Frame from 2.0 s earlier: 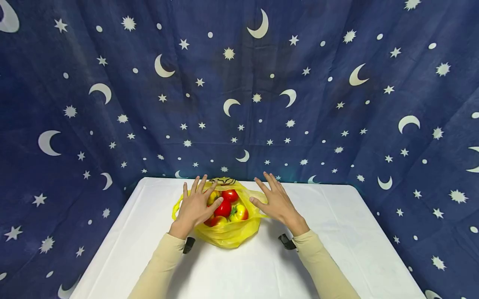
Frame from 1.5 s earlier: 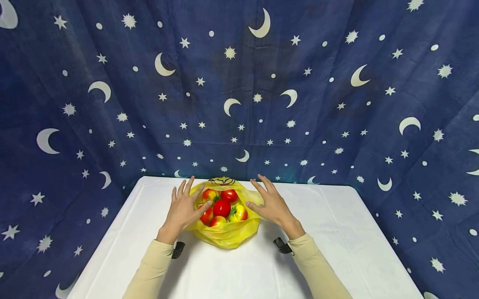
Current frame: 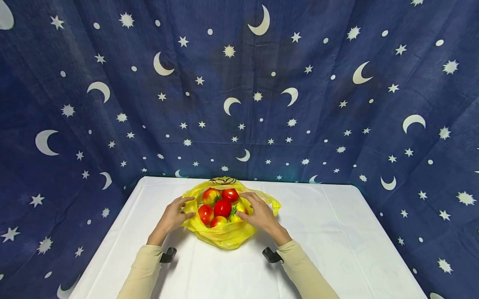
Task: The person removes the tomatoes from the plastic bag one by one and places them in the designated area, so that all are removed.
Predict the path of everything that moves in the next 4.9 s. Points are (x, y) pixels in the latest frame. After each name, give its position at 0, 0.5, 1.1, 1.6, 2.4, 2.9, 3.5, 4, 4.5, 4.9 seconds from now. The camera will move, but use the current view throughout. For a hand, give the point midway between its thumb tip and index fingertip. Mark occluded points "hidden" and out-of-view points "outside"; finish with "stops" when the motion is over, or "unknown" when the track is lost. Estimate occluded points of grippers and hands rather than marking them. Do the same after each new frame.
yellow-red tomato with green stem: (239, 212) (239, 212) (239, 212) (237, 215) (237, 210) (242, 202) (256, 193) (275, 188) (283, 187) (284, 187)
right hand: (239, 205) (239, 209) (238, 211) (235, 216) (236, 210) (242, 201) (258, 191) (277, 187) (285, 186) (287, 186)

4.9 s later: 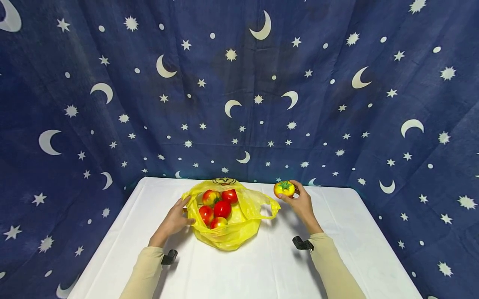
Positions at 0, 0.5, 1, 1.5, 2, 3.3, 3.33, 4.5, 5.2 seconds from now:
right hand: (287, 189) (287, 188) (288, 188) (287, 191) (287, 193) (291, 182) (291, 182) (268, 189) (249, 196)

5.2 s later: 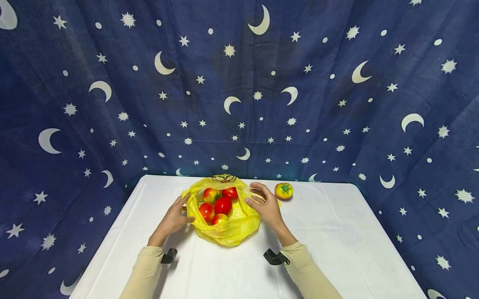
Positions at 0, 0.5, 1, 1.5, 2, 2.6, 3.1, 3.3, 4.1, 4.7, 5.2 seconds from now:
yellow-red tomato with green stem: (219, 219) (219, 219) (219, 219) (219, 219) (217, 221) (217, 222) (218, 220) (219, 218) (225, 214) (228, 211) (235, 208)
right hand: (250, 192) (236, 203) (230, 209) (225, 217) (221, 221) (219, 225) (220, 221) (221, 219) (226, 211) (228, 210) (234, 206)

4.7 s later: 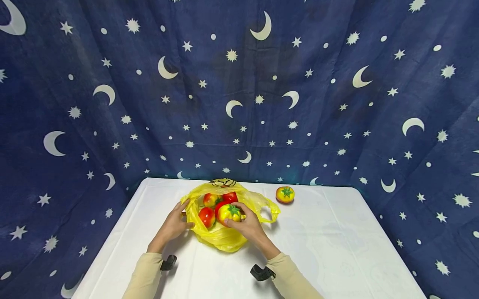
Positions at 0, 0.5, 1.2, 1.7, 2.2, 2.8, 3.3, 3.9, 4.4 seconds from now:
yellow-red tomato with green stem: (229, 214) (236, 211) (252, 202) (269, 198) (281, 194) (294, 191) (300, 192) (307, 192) (308, 194)
right hand: (229, 213) (236, 209) (253, 201) (269, 196) (281, 192) (294, 189) (301, 190) (308, 190) (310, 191)

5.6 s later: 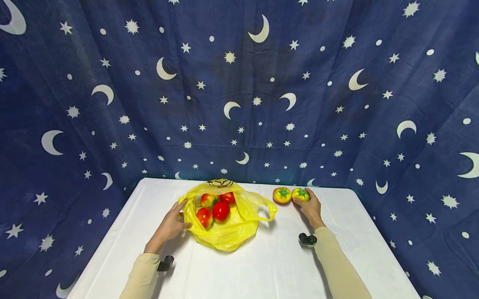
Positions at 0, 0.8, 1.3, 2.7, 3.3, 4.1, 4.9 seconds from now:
right hand: (304, 195) (308, 185) (301, 185) (257, 199) (239, 206) (232, 209) (226, 212)

